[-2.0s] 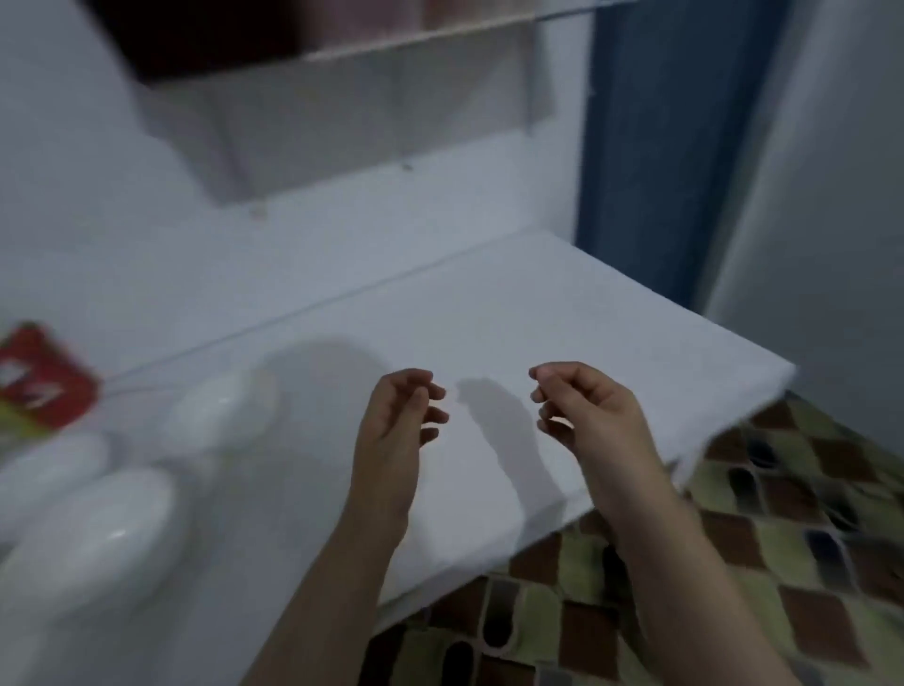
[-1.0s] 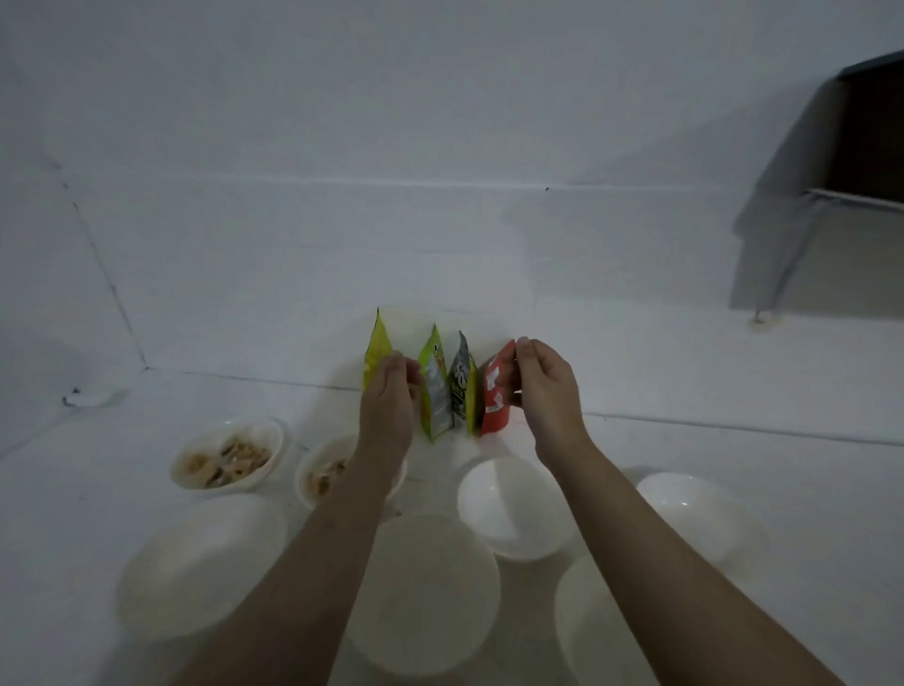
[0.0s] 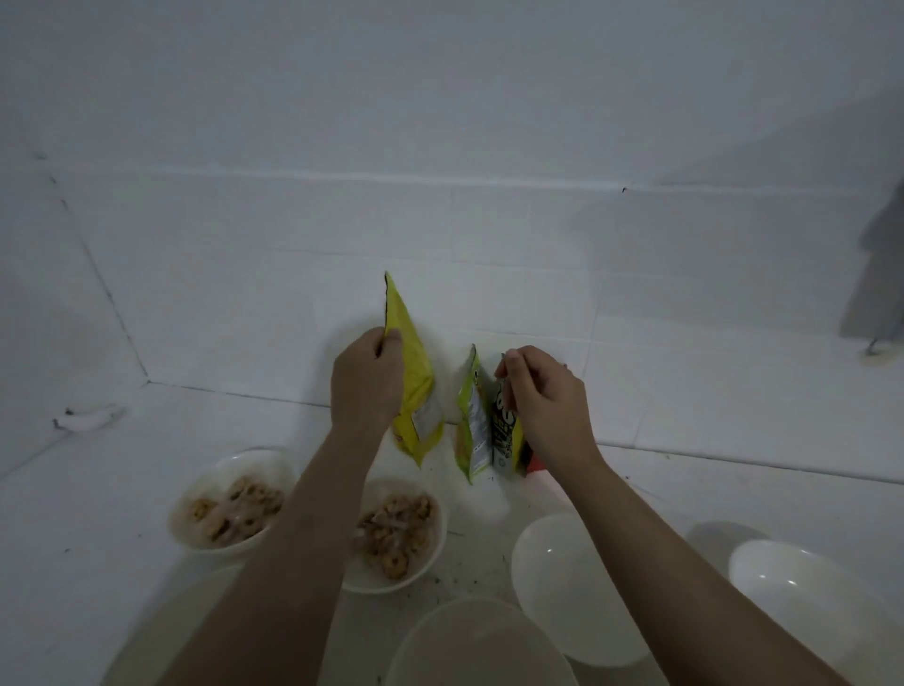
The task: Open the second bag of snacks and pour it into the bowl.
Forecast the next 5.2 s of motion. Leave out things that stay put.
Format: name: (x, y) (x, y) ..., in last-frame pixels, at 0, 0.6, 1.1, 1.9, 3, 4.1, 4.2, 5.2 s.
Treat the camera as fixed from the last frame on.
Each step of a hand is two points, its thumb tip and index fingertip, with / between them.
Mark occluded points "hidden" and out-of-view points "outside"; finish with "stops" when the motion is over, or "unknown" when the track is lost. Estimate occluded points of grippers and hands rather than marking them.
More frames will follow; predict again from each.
yellow Nabati snack bag: (411, 376) (901, 564) outside outside outside outside outside outside
left hand: (390, 330)/(388, 365) outside outside outside outside outside outside outside
right hand: (515, 350)/(502, 381) outside outside outside outside outside outside outside

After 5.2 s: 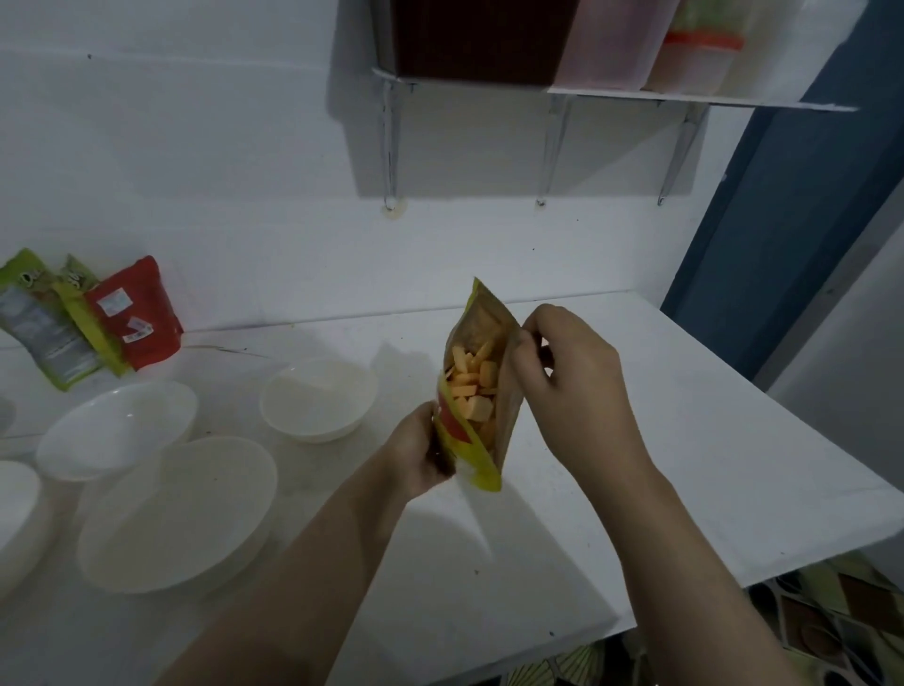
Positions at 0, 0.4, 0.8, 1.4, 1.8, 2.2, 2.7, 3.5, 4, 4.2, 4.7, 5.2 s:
yellow Nabati snack bag: (477, 389) (332, 289) (61, 264) outside outside outside outside outside outside outside stops
left hand: (443, 415)/(467, 417) (317, 307)/(339, 314) (20, 257)/(84, 258) outside outside outside outside outside outside outside outside outside
right hand: (526, 337)/(528, 360) (333, 235)/(363, 283) (95, 210)/(133, 252) outside outside/(0, 281) (44, 284)/(50, 292) (100, 326)/(98, 334) (83, 321)/(79, 330) (79, 316)/(72, 325) (78, 314)/(72, 322) (62, 308)/(65, 316) (69, 311)/(69, 314)

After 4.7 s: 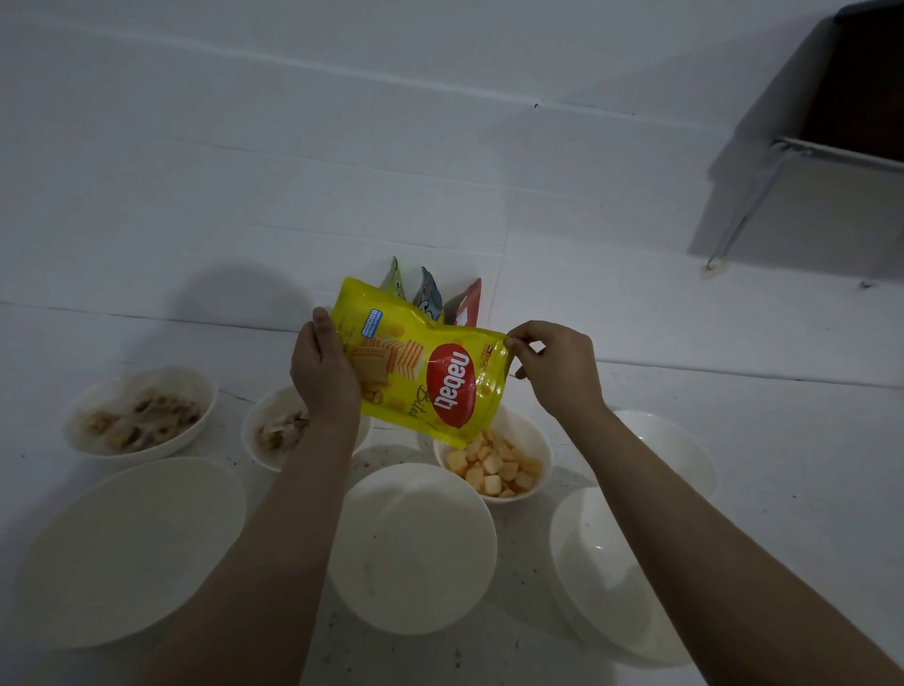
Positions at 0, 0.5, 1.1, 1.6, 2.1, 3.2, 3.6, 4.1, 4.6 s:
yellow Nabati snack bag: (421, 364) (423, 365) (421, 353) (466, 353) (604, 381) (648, 392) (648, 385) (659, 380) (681, 385)
left hand: (317, 313)/(340, 348) (321, 312)/(344, 347) (317, 303)/(341, 338) (353, 307)/(388, 333) (507, 332)/(526, 333) (598, 326)/(606, 354) (598, 323)/(599, 347) (607, 314)/(603, 345) (668, 326)/(649, 357)
right hand: (514, 339)/(508, 345) (516, 342)/(508, 344) (518, 327)/(510, 329) (566, 314)/(552, 313) (702, 355)/(689, 351) (713, 388)/(701, 392) (714, 380)/(701, 384) (727, 379)/(715, 383) (725, 383)/(706, 387)

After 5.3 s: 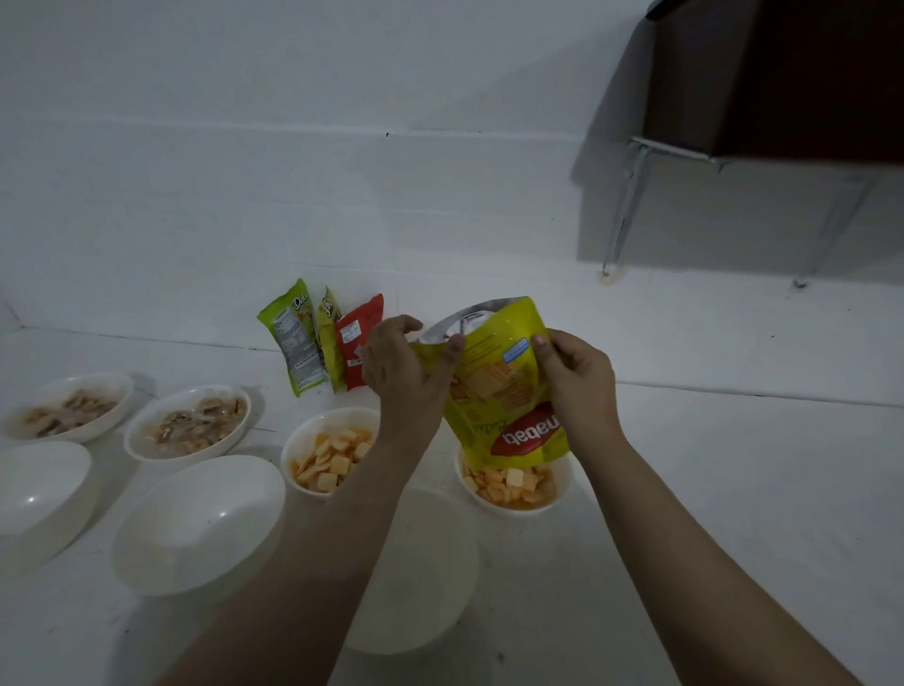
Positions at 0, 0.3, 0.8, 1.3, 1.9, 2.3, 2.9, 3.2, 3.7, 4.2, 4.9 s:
yellow Nabati snack bag: (496, 382) (514, 391) (519, 379) (516, 389) (519, 386) (527, 380) (514, 383) (472, 360) (436, 337) (511, 370) outside
left hand: (457, 336)/(420, 332) (469, 341)/(470, 331) (488, 331)/(490, 331) (476, 339)/(482, 334) (480, 385)/(487, 371) (488, 392)/(491, 377) (472, 314)/(484, 319) (415, 309)/(432, 306) (350, 318)/(381, 314) (415, 373)/(417, 362) outside
right hand: (536, 333)/(519, 338) (571, 347)/(549, 350) (591, 331)/(576, 318) (552, 345)/(551, 346) (560, 329)/(557, 336) (572, 328)/(569, 336) (519, 394)/(529, 390) (514, 417)/(521, 419) (488, 403)/(488, 417) (572, 439)/(567, 426) outside

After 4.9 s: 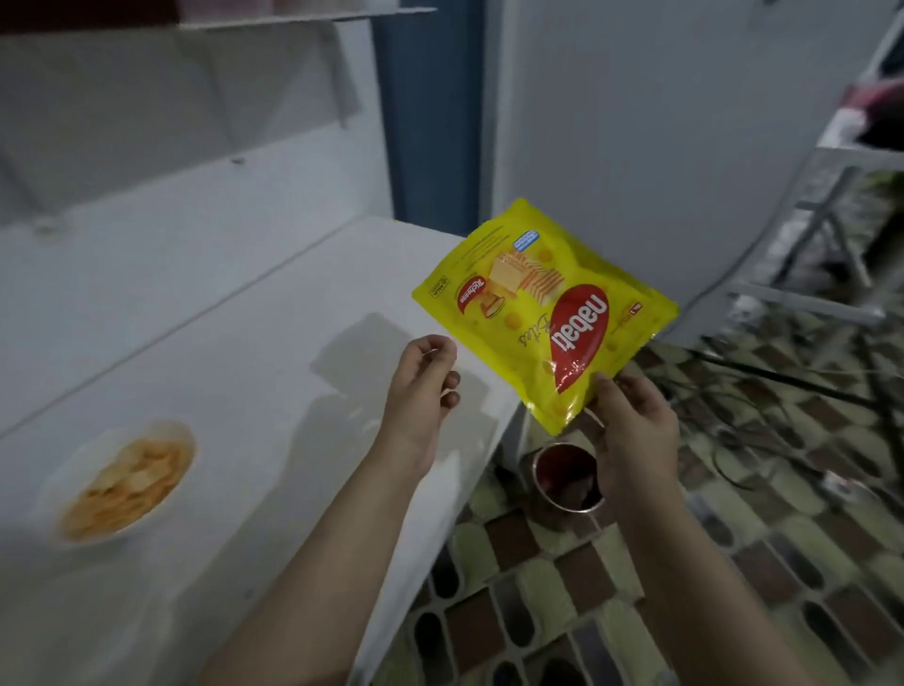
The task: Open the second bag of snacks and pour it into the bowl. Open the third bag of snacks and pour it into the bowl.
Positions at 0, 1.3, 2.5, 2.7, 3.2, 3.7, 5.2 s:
yellow Nabati snack bag: (544, 311) (598, 478) hidden hidden hidden hidden hidden
left hand: (451, 349)/(451, 349) (560, 459)/(563, 459) (274, 345)/(287, 336) outside unknown
right hand: (598, 376)/(591, 370) (610, 485)/(608, 485) (356, 294)/(339, 307) (72, 404)/(46, 442) outside outside unknown

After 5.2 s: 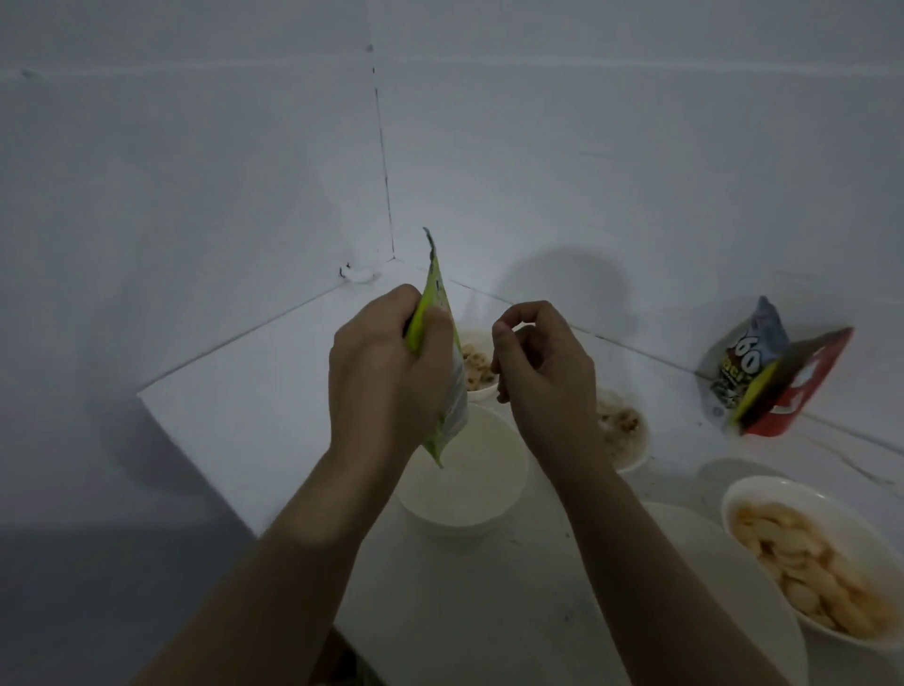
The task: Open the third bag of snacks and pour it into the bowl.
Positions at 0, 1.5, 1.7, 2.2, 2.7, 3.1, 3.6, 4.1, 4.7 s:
green snack bag: (441, 361) (353, 424) (353, 423) (349, 425) (355, 399) (363, 401) (366, 408) (385, 417) (383, 412)
left hand: (429, 292)/(428, 333) (347, 343)/(328, 362) (345, 349)/(329, 367) (323, 356)/(313, 373) (306, 333)/(285, 347) (311, 350)/(313, 342) (316, 358)/(333, 340) (322, 403)/(360, 334) (317, 376)/(349, 320)
right hand: (502, 327)/(499, 333) (351, 343)/(345, 367) (349, 350)/(344, 373) (340, 358)/(332, 380) (346, 356)/(342, 377) (341, 356)/(340, 374) (334, 356)/(330, 372) (358, 362)/(352, 383) (356, 397)/(358, 408)

